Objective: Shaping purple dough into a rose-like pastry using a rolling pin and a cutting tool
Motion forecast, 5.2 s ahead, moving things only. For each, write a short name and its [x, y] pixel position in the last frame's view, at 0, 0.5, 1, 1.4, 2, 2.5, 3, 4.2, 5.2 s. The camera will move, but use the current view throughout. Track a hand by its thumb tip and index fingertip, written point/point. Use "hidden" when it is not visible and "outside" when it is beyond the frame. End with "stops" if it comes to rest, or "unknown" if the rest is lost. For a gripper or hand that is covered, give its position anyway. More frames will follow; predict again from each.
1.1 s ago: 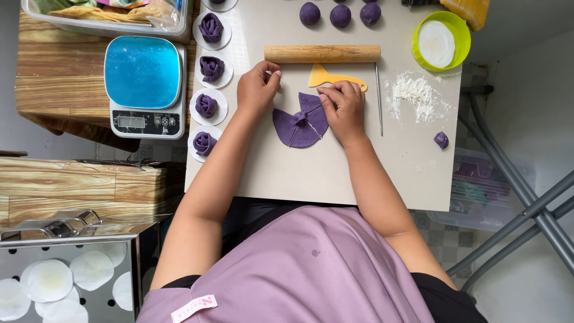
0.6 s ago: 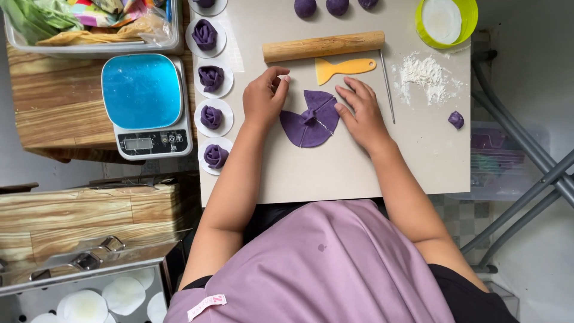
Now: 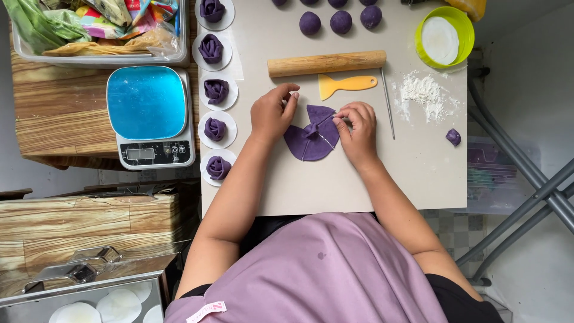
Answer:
left hand: [295, 95]/[297, 90] [327, 125]/[331, 117] [327, 124]/[326, 122] [324, 119]/[323, 115] [323, 119]/[321, 117] [322, 123]/[321, 114] [319, 118]/[317, 116] [308, 122]/[307, 120] [310, 118]/[310, 115]
right hand: [334, 117]/[338, 120] [334, 119]/[336, 120] [333, 122]/[337, 120] [322, 130]/[337, 139] [321, 132]/[340, 137] [319, 134]/[340, 143] [318, 131]/[330, 130] [324, 131]/[330, 133] [320, 137]/[322, 138]

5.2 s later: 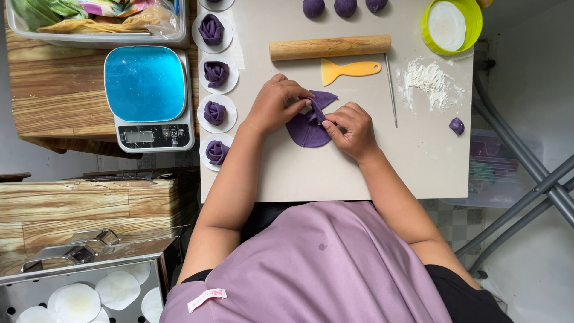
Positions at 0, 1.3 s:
left hand: [312, 101]/[312, 98] [300, 106]/[303, 101]

